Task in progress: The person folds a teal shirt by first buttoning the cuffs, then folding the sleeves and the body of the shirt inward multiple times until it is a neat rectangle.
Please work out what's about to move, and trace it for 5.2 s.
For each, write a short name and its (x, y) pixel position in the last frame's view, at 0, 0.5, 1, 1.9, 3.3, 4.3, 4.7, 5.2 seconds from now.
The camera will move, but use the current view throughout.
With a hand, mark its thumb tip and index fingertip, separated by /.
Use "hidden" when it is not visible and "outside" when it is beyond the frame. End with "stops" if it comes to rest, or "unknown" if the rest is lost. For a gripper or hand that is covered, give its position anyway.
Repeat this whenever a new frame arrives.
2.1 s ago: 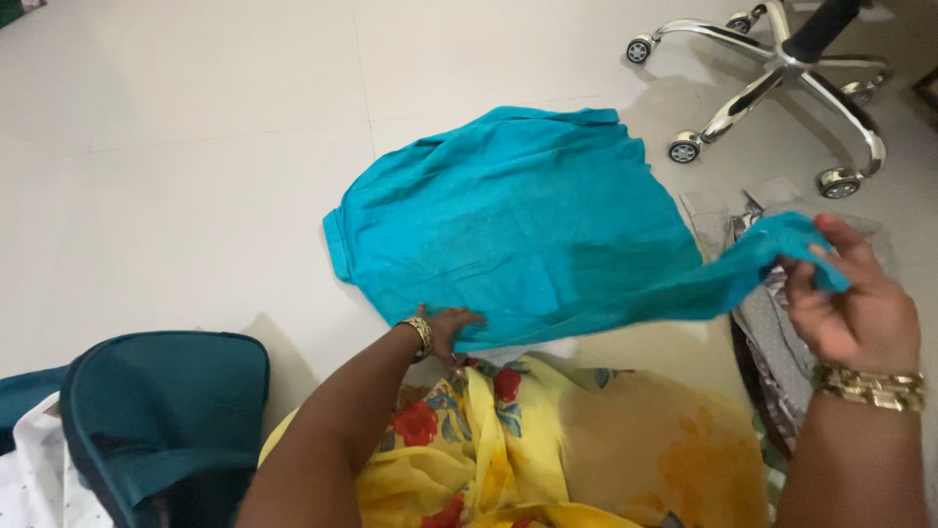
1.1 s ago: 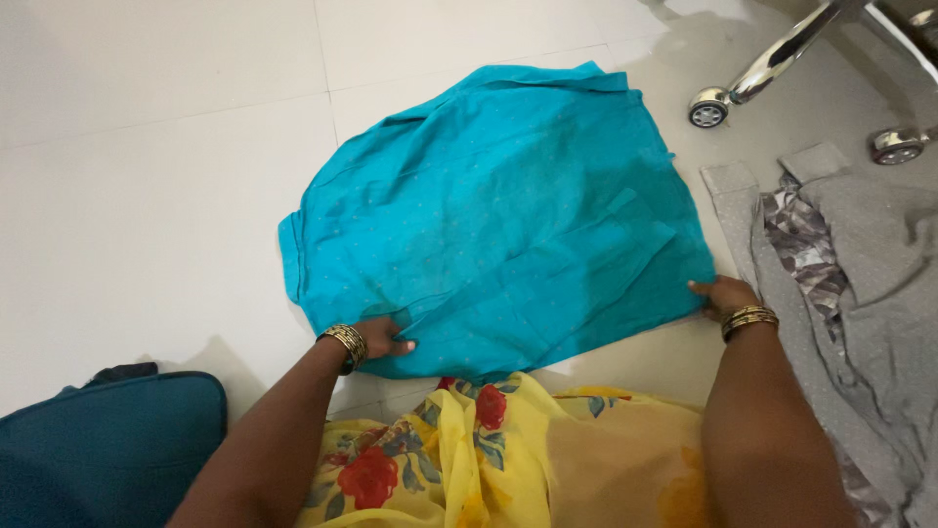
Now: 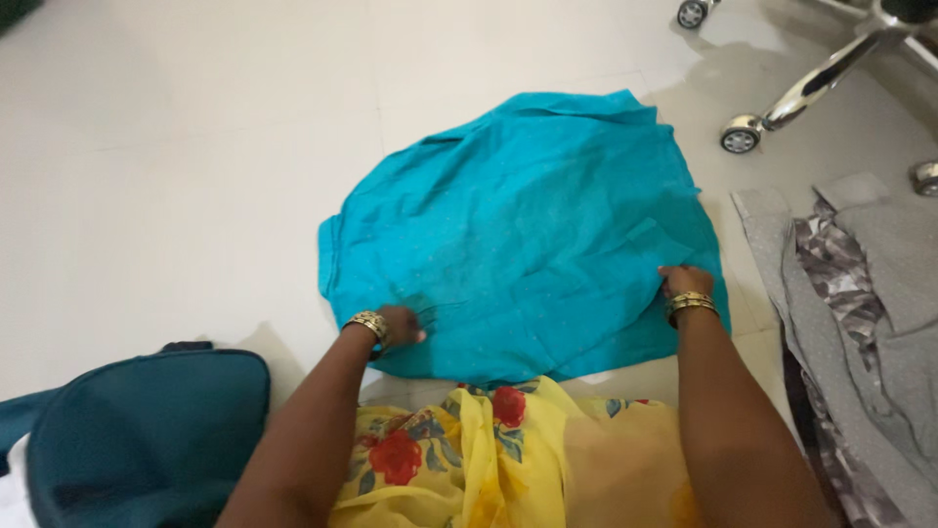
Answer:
left hand: (424, 338)/(412, 331) (477, 305)/(473, 320) (496, 333)/(506, 322) (478, 315)/(481, 297) (496, 324)/(472, 296) (500, 318)/(492, 332) stops
right hand: (658, 267)/(665, 276) (488, 364)/(483, 352) (514, 336)/(520, 300) (518, 313)/(519, 300) (512, 324)/(508, 319) (515, 316)/(511, 317) (519, 309)/(513, 315) (515, 319)/(513, 317)

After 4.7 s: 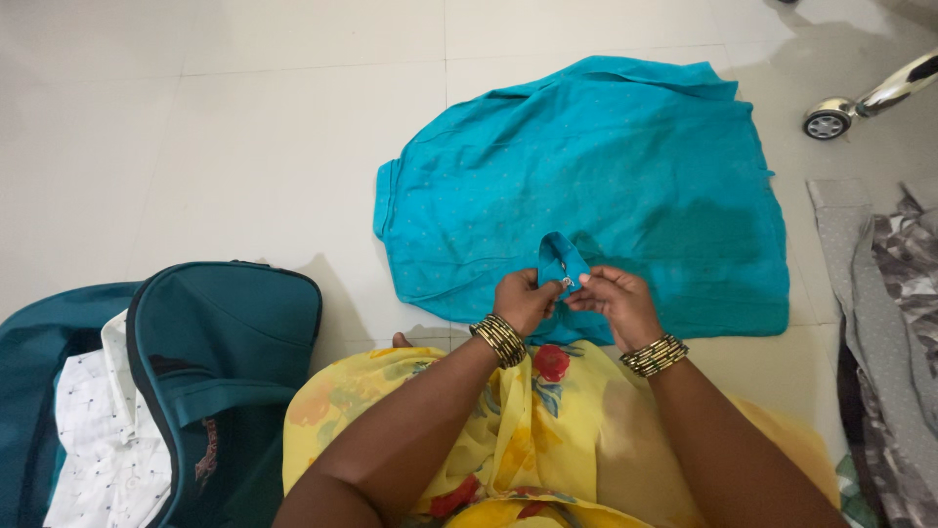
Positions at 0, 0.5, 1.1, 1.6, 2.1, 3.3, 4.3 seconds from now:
right hand: (585, 275)/(577, 280) (577, 285)/(574, 283) (560, 295)/(566, 285) (559, 296)/(561, 291) (560, 296)/(563, 285) (568, 290)/(566, 282) (576, 282)/(574, 282)

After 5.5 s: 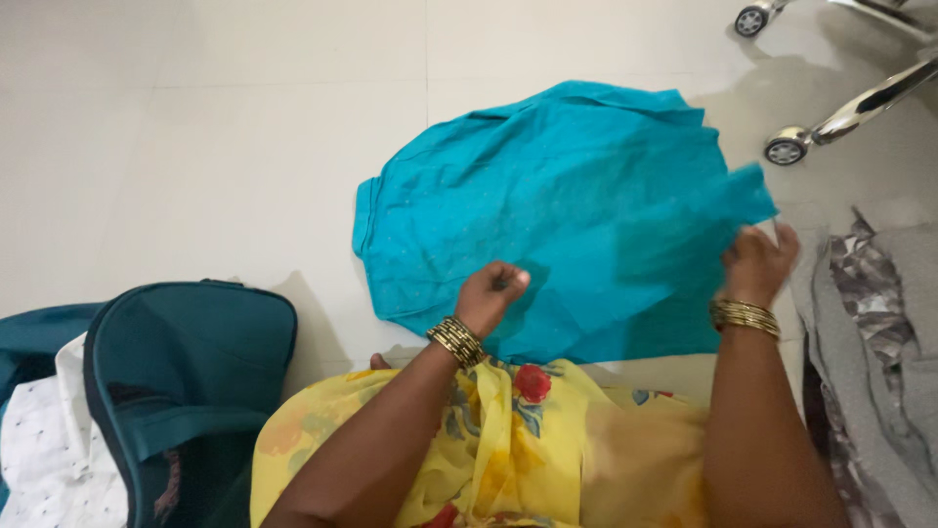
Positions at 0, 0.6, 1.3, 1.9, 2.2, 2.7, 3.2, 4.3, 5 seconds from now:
teal shirt: (550, 226) (560, 219) (576, 224) (573, 221) (572, 220) (563, 223) (574, 226) (565, 238) (554, 236)
left hand: (527, 280)/(519, 282) (507, 364)/(505, 327) (495, 338)/(481, 282) (499, 325)/(473, 274) (498, 329)/(468, 275) (497, 329)/(466, 274) (413, 255)/(402, 246) (431, 331)/(432, 324) (428, 276)/(423, 275)
right hand: (744, 233)/(776, 223) (747, 260)/(743, 267) (723, 239)/(717, 246) (544, 267)/(560, 237) (550, 285)/(551, 252) (704, 272)/(715, 255) (720, 369)/(713, 333) (785, 334)/(775, 334) (720, 244)/(737, 249)

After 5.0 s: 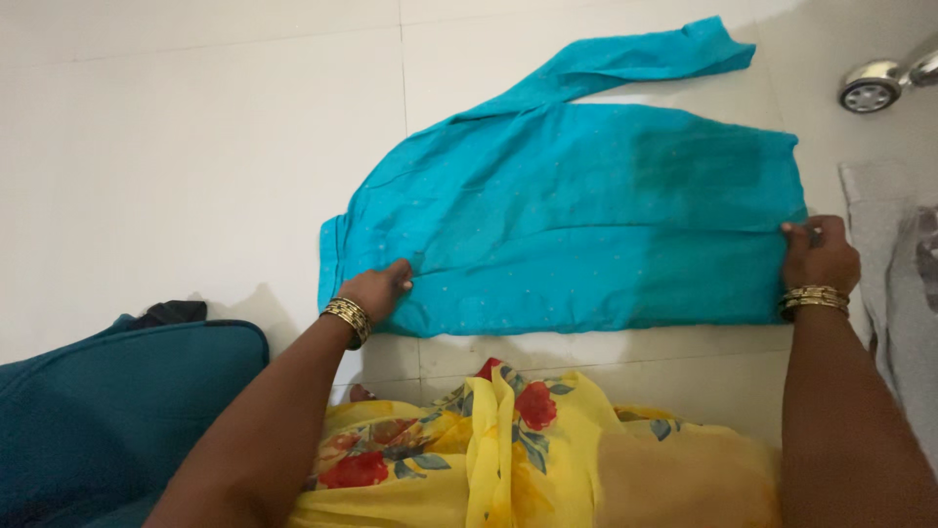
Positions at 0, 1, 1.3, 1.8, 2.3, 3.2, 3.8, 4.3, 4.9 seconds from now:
teal shirt: (564, 223) (573, 228) (577, 226) (578, 258) (573, 285) (559, 316) (610, 315) (610, 324) (609, 339)
left hand: (408, 282)/(404, 279) (505, 327)/(512, 282) (507, 323)/(514, 277) (502, 354)/(515, 311) (524, 336)/(520, 280) (513, 328)/(503, 285) (508, 311)/(503, 299) (521, 306)/(535, 281) (574, 350)/(538, 284)
right hand: (784, 224)/(806, 230) (747, 212)/(770, 214) (540, 327)/(528, 277) (686, 316)/(694, 271) (717, 255)/(725, 234) (537, 295)/(534, 234) (549, 358)/(574, 287) (564, 319)/(578, 293) (622, 274)/(627, 278)

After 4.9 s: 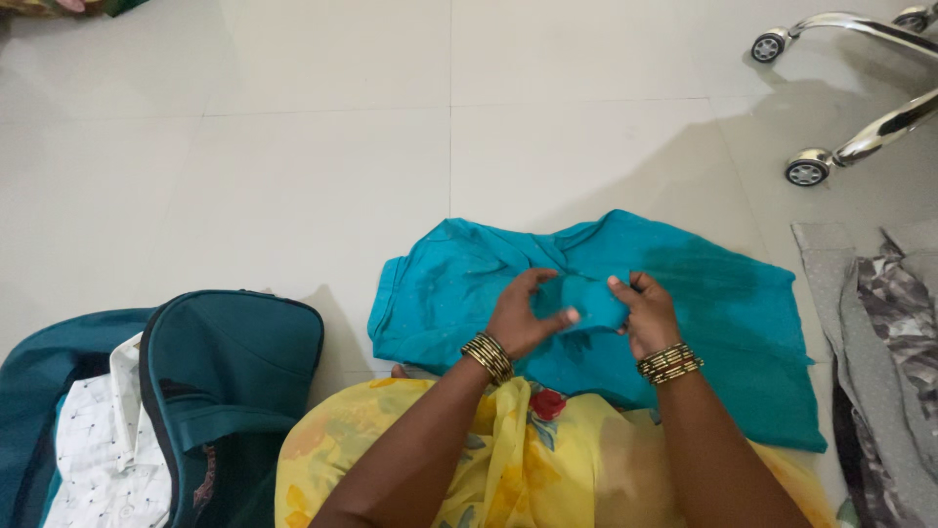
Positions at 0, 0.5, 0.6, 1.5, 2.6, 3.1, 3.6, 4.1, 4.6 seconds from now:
left hand: (575, 316)/(551, 276) (529, 277)/(541, 286) (527, 275)/(530, 285) (515, 261)/(519, 265) (516, 259)/(511, 251) (562, 295)/(558, 276) (565, 303)/(565, 282) (565, 302)/(563, 281) (557, 306)/(546, 283)
right hand: (610, 276)/(615, 282) (608, 282)/(604, 272) (605, 286)/(606, 277) (570, 306)/(585, 295) (578, 313)/(582, 301) (587, 302)/(608, 279) (583, 300)/(606, 278) (587, 300)/(603, 279) (569, 311)/(591, 279)

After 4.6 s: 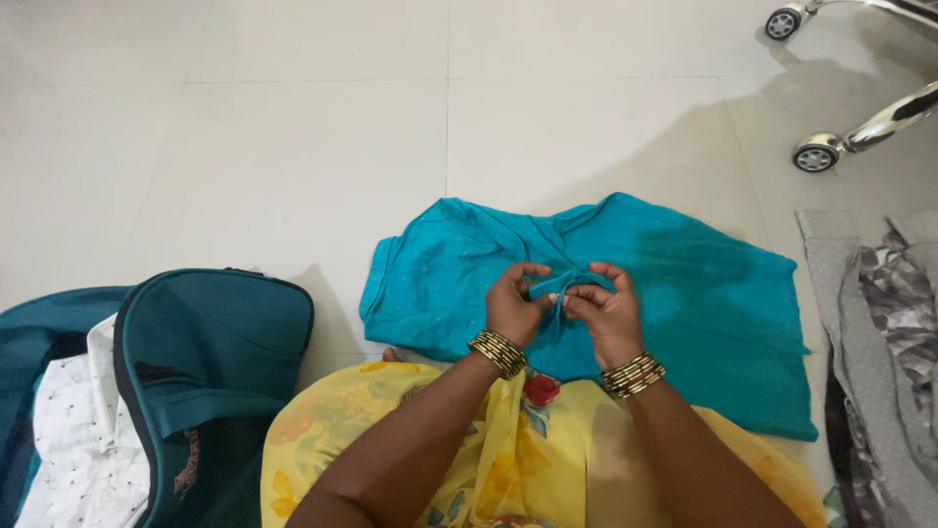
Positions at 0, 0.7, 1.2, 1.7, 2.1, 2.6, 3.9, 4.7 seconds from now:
teal shirt: (595, 302) (590, 302) (589, 299) (590, 301) (592, 299) (590, 301) (595, 304) (573, 305)
left hand: (556, 295)/(545, 271) (554, 290)/(539, 277) (540, 291)/(518, 278) (547, 294)/(526, 271) (545, 288)/(521, 271) (550, 294)/(529, 272) (498, 217)/(527, 215) (463, 218)/(495, 209)
right hand: (569, 300)/(591, 267) (553, 298)/(579, 262) (542, 306)/(562, 269) (560, 298)/(579, 266) (555, 299)/(560, 270) (557, 301)/(560, 276) (836, 298)/(845, 277) (784, 305)/(798, 282)

